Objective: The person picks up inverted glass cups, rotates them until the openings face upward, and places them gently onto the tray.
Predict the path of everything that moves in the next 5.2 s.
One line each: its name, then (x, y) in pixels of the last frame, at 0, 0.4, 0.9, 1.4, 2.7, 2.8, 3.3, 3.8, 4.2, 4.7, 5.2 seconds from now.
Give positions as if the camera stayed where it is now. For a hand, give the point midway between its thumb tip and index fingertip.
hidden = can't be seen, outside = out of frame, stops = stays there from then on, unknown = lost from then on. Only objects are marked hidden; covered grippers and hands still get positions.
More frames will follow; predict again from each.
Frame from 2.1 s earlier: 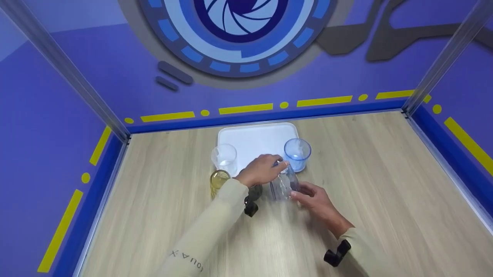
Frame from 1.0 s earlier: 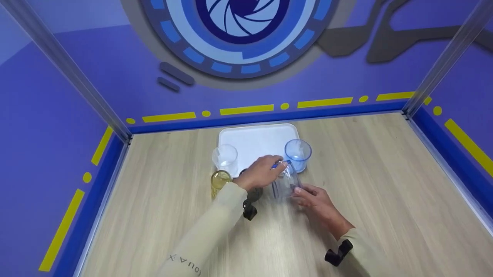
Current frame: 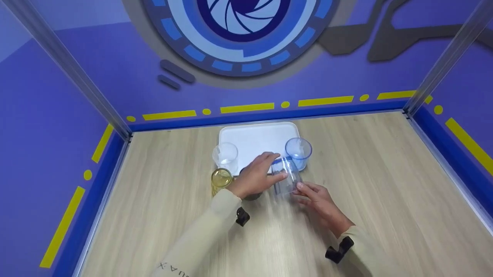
pale blue glass cup: (286, 176) (287, 175) (287, 173) (287, 172) (287, 173) (287, 174) (288, 177) (288, 184) (287, 188) (284, 194) (284, 192)
left hand: (286, 167) (285, 170) (284, 173) (285, 179) (282, 181) (282, 181) (281, 181) (283, 184) (284, 185) (280, 184) (279, 183)

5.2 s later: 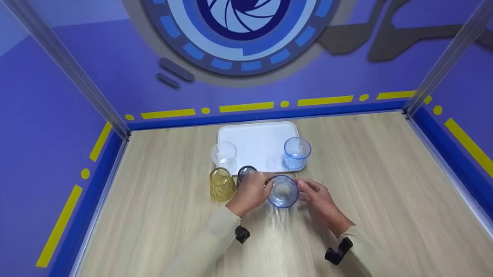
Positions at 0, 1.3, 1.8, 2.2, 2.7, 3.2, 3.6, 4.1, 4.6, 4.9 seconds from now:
pale blue glass cup: (283, 192) (278, 171) (275, 166) (271, 162) (271, 158) (271, 154) (271, 152) stops
left hand: (278, 182) (274, 162) (268, 157) (264, 155) (262, 153) (262, 149) stops

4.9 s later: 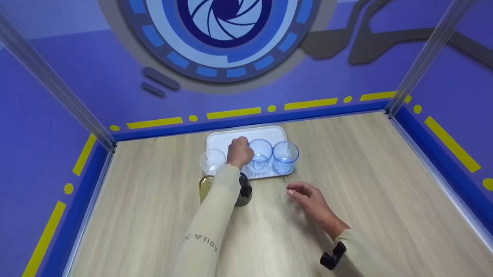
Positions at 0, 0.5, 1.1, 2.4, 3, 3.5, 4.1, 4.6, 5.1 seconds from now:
pale blue glass cup: (260, 155) (260, 153) (260, 150) (263, 146) (266, 143) (268, 140) stops
left hand: (250, 152) (252, 151) (253, 149) (256, 141) (259, 140) (261, 139) (264, 138) (265, 138) (259, 137)

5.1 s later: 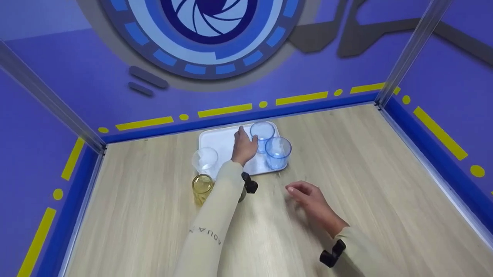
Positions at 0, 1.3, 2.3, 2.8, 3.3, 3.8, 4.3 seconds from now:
left hand: (251, 133) (250, 140) (244, 156) (248, 169) (245, 180) (241, 183) (241, 182)
right hand: (290, 190) (280, 188) (270, 184) stops

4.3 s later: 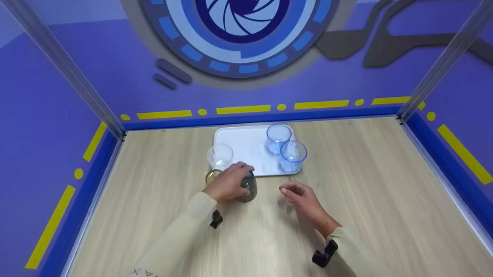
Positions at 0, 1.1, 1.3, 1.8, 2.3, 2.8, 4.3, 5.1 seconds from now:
smoky gray glass cup: (246, 189) (247, 189) (247, 189) (249, 189) (251, 190) (252, 190) (256, 189) (258, 190)

